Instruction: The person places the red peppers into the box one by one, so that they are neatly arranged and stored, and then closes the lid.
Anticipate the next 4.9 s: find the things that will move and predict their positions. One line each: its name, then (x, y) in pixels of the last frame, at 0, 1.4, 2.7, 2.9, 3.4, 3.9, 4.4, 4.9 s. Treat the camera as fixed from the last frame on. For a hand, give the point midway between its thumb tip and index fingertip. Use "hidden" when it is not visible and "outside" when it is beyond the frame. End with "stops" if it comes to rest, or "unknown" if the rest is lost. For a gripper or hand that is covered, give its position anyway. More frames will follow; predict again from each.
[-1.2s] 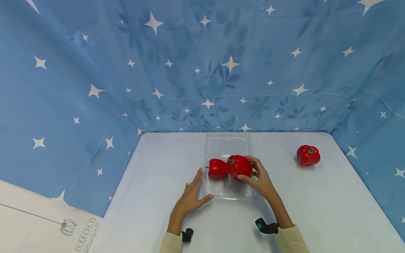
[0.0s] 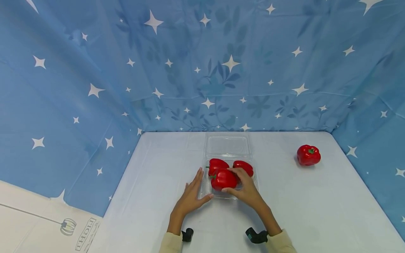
red bell pepper: (224, 180) (220, 184) stops

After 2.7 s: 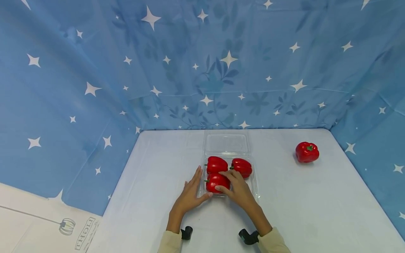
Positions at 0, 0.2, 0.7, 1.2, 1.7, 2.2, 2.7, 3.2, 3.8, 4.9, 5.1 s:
right hand: (221, 182) (221, 182) (221, 181) (222, 183) (222, 183) (224, 182) (236, 174) (282, 154) (312, 151) (314, 154) (314, 154)

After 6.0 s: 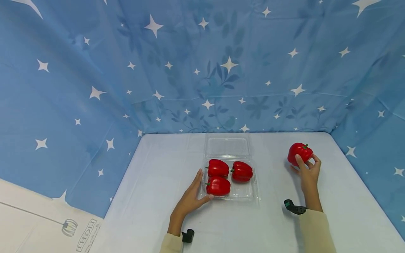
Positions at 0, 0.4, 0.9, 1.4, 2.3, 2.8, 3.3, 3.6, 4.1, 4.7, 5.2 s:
red bell pepper: (300, 155) (295, 155) (289, 153) (278, 154) (257, 166) (248, 177) (246, 182) (244, 184) (244, 185) stops
right hand: (309, 155) (303, 156) (296, 154) (286, 153) (264, 167) (253, 177) (248, 183) (246, 185) stops

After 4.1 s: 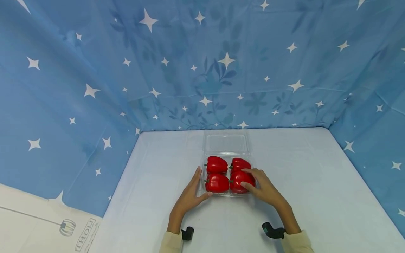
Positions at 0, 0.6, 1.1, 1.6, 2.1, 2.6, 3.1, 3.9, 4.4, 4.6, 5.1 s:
right hand: (245, 179) (242, 181) (244, 181) (244, 182) (244, 181) (247, 179) (249, 177) (259, 155) (258, 148) (257, 149) (253, 150)

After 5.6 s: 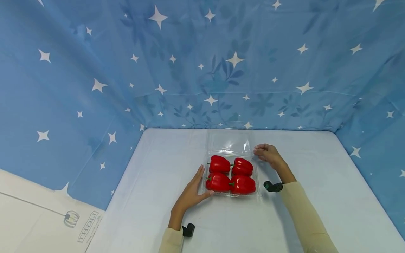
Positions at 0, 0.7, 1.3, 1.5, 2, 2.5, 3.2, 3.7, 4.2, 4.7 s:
left hand: (211, 180) (211, 180) (212, 181) (212, 181) (206, 174) (205, 173) (202, 173) (205, 174) (206, 178) (206, 180)
right hand: (258, 150) (260, 150) (261, 149) (260, 150) (261, 154) (265, 157) (263, 161) (262, 163) (262, 166) (263, 167)

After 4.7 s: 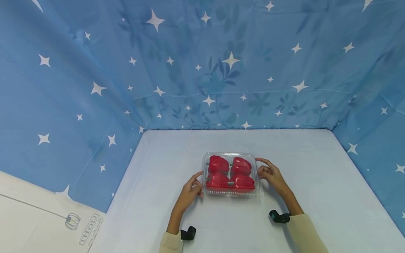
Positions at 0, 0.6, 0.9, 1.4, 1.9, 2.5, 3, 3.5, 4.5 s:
right hand: (261, 165) (262, 168) (263, 172) (262, 177) (261, 178) (263, 179) (262, 168) (256, 168) (254, 170)

